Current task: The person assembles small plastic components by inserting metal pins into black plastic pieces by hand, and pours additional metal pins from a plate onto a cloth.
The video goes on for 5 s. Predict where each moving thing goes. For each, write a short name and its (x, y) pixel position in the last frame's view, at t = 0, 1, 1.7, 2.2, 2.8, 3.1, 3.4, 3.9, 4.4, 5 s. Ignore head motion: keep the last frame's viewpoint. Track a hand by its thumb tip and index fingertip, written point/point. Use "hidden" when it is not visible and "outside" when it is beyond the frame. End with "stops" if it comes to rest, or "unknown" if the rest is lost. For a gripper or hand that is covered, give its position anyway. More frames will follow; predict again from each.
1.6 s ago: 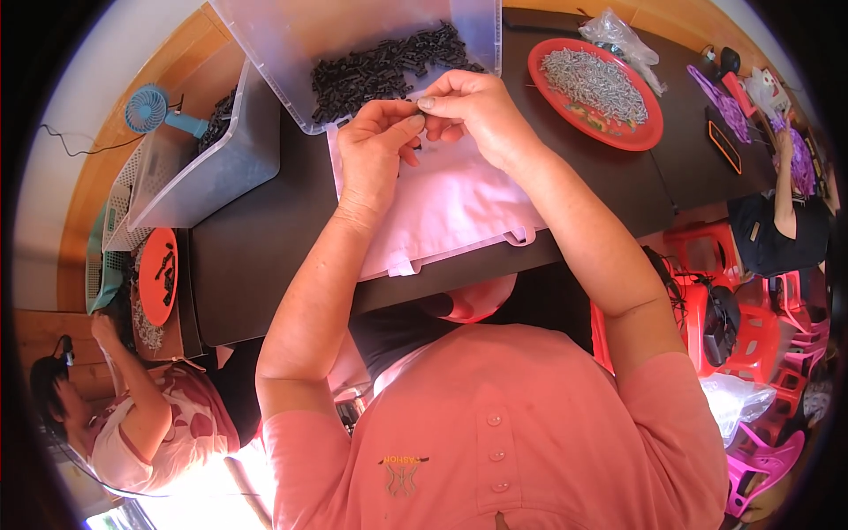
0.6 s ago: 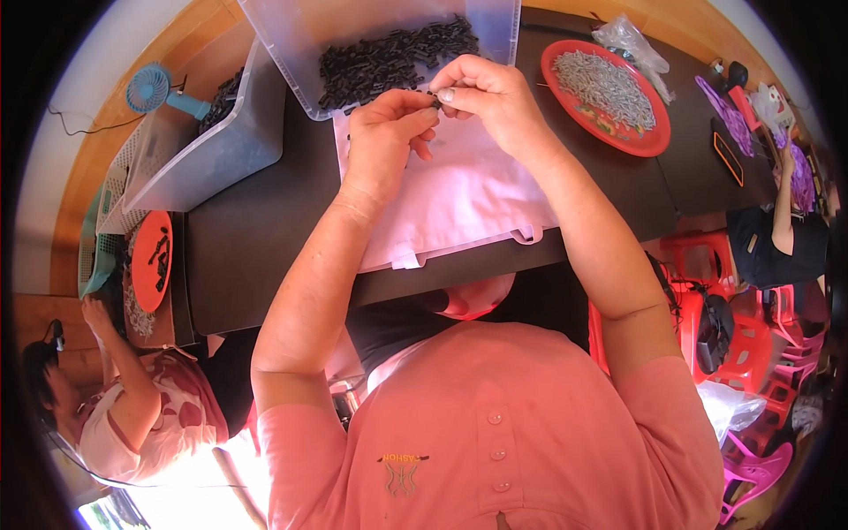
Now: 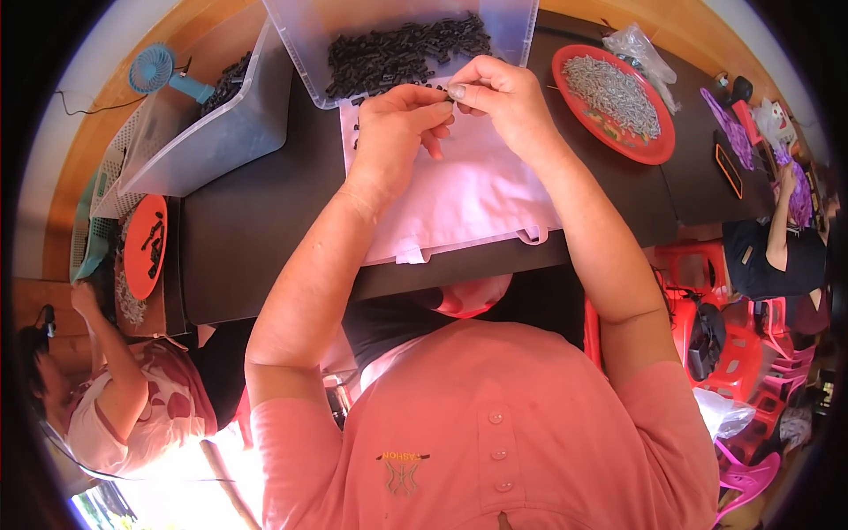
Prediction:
left hand: (446, 105)/(447, 102) (441, 107)/(443, 107) (440, 100)/(447, 98) (446, 104)/(450, 100) (440, 103)/(446, 100) (439, 103)/(444, 102) (435, 93)/(450, 102) (425, 79)/(451, 106) (417, 72)/(451, 104) (449, 94)/(448, 99)
right hand: (455, 91)/(454, 92) (449, 100)/(455, 96) (458, 91)/(452, 87) (458, 86)/(450, 85) (454, 102)/(449, 88) (447, 113)/(452, 90) (446, 109)/(451, 93) (447, 113)/(471, 99) (448, 113)/(470, 102) (436, 110)/(455, 84)

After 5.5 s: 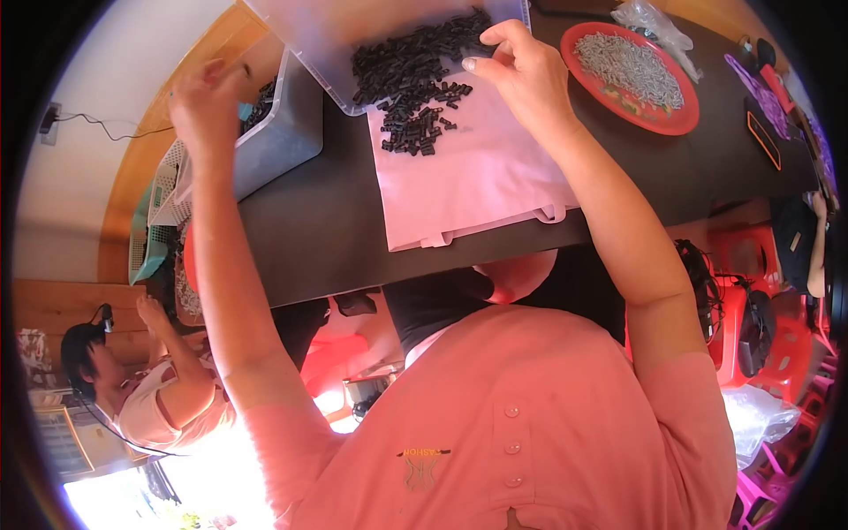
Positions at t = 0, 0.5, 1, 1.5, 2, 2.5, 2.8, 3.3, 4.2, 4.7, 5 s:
small black plastic piece: hidden hidden (451, 100) (456, 106) (447, 100) (419, 82) hidden hidden hidden hidden hidden
small black plastic piece: hidden hidden hidden hidden hidden hidden hidden (428, 102) (449, 106) (425, 90) (444, 95)
small metal pin: (461, 61) (473, 70) (455, 97) (458, 102) (453, 93) (448, 84) (467, 65) (458, 83) (450, 103) hidden hidden
left hand: (236, 64)/(222, 64) (464, 125)/(464, 118) (440, 99)/(452, 104) (454, 107)/(459, 107) (438, 96)/(447, 103) (411, 77)/(424, 90) (410, 102)/(406, 99) (431, 109)/(428, 100) (448, 108)/(454, 104) (421, 91)/(425, 90) (436, 95)/(439, 95)
right hand: (470, 65)/(489, 43) (477, 70)/(487, 64) (463, 96)/(464, 85) (463, 105)/(458, 100) (493, 109)/(488, 105) (456, 85)/(452, 83) (479, 65)/(469, 63) (468, 87)/(463, 86) (467, 102)/(455, 98) (466, 132)/(466, 123) (455, 114)/(459, 106)

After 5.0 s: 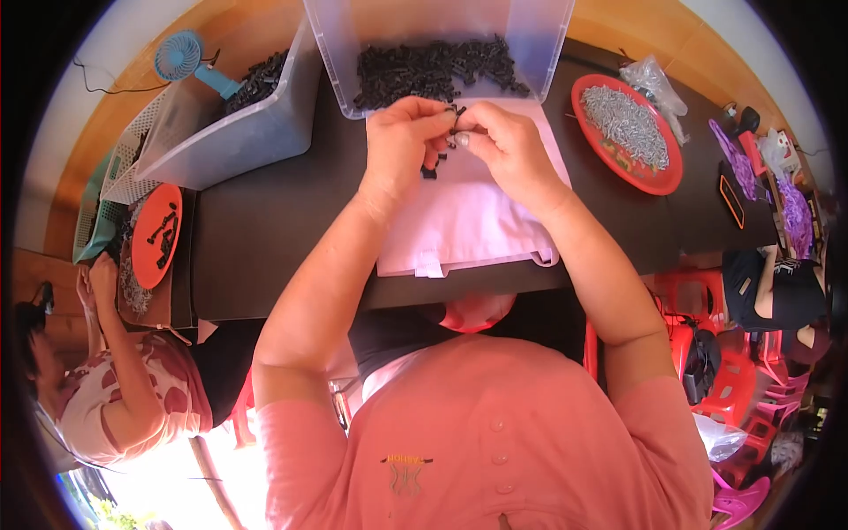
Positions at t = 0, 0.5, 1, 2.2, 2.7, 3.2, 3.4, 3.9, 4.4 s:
small black plastic piece: (456, 117) (468, 115) (471, 120) (466, 119) (475, 130) (475, 124) hidden hidden hidden
left hand: (448, 114)/(448, 114) (459, 116)/(460, 116) (469, 129)/(466, 124) (460, 123)/(465, 126) (457, 114)/(471, 126) (470, 121)/(473, 129) (404, 76)/(411, 79) (438, 105)/(441, 94) (486, 146)/(486, 141)
right hand: (464, 139)/(469, 131) (478, 117)/(473, 107) (486, 116)/(481, 110) (473, 135)/(472, 114) (475, 142)/(487, 123) (464, 136)/(478, 118) (474, 125)/(489, 90) (512, 85)/(522, 77) (510, 86)/(516, 83)

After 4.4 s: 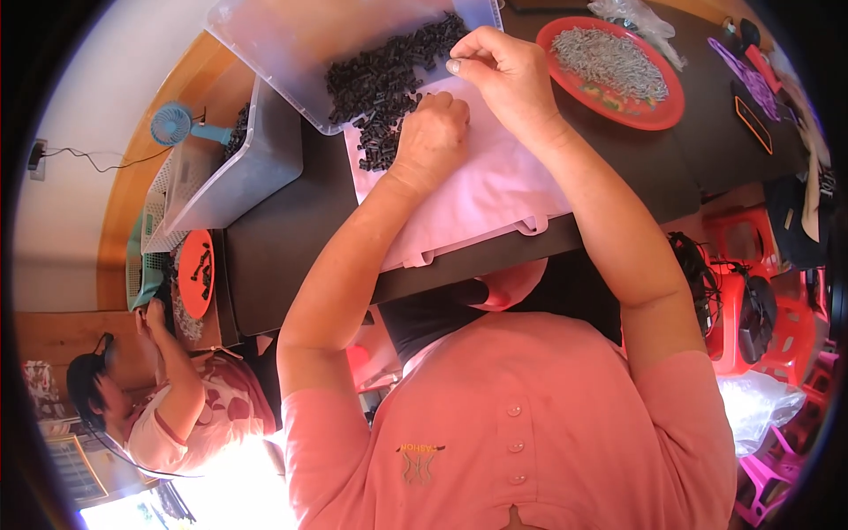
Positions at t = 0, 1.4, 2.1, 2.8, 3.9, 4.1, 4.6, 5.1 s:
small metal pin: (448, 61) (436, 71) (425, 87) (426, 100) hidden hidden hidden hidden
left hand: (462, 126)/(460, 122) (375, 127)/(372, 125) (404, 141)/(399, 136) (413, 112)/(417, 107) (408, 108)/(414, 105) (410, 108)/(415, 104) (414, 111)/(424, 108) (413, 111)/(425, 111)
right hand: (452, 64)/(459, 58) (445, 73)/(446, 74) (441, 86)/(444, 87) (437, 100)/(435, 99) (451, 119)/(447, 113) (459, 119)/(455, 114) (461, 121)/(459, 114) (447, 106)/(447, 104)

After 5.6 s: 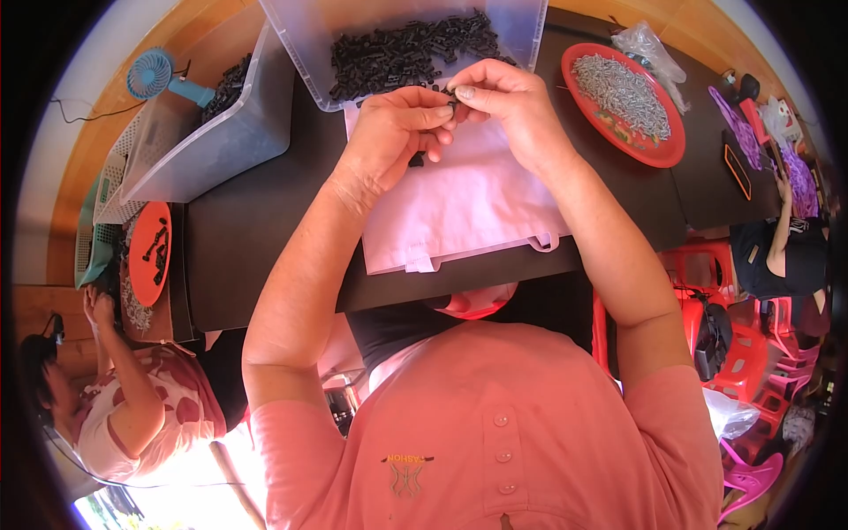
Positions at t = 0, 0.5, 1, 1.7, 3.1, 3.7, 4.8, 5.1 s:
right hand: (461, 90)/(455, 90) (459, 93)/(451, 88) (461, 91)/(453, 88) (459, 95)/(453, 90) (457, 94)/(453, 91) (457, 94)/(452, 97) (445, 123)/(451, 95) (447, 121)/(457, 103)

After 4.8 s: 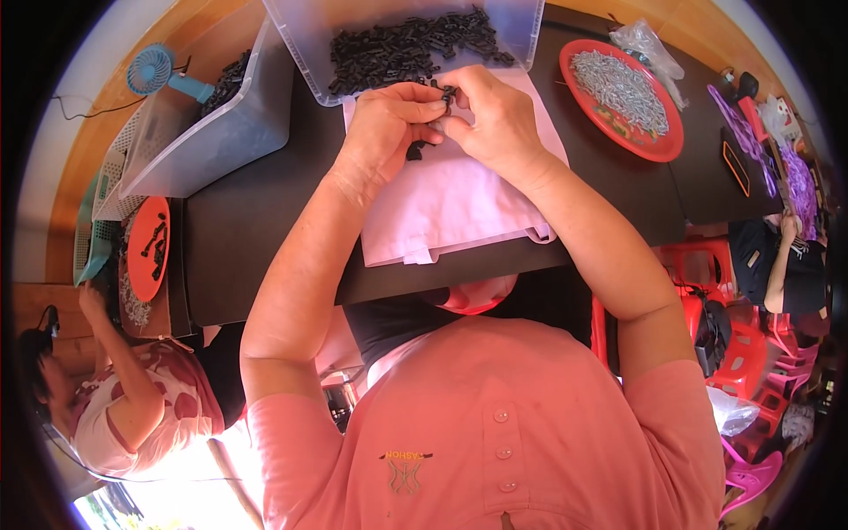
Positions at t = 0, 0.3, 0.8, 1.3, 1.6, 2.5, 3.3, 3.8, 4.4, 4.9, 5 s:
red plate of metal pins: (621, 101) (621, 101) (621, 101) (621, 101) (621, 101) (621, 101) (621, 101) (621, 101) (618, 103) (627, 127) (633, 124)
left hand: (437, 100)/(444, 97) (440, 101)/(448, 101) (441, 100)/(449, 104) (435, 87)/(447, 103) (440, 87)/(452, 106) (360, 68)/(354, 61) (411, 116)/(408, 110) (426, 115)/(421, 110) (456, 142)/(452, 126) (470, 147)/(466, 121) (475, 144)/(466, 121)
right hand: (443, 117)/(449, 89) (445, 115)/(456, 96) (438, 117)/(455, 99) (437, 122)/(458, 99) (439, 118)/(462, 100) (473, 84)/(479, 77) (458, 129)/(460, 116) (675, 122)/(697, 111) (665, 131)/(667, 127) (683, 150)/(688, 132) (695, 147)/(699, 125)

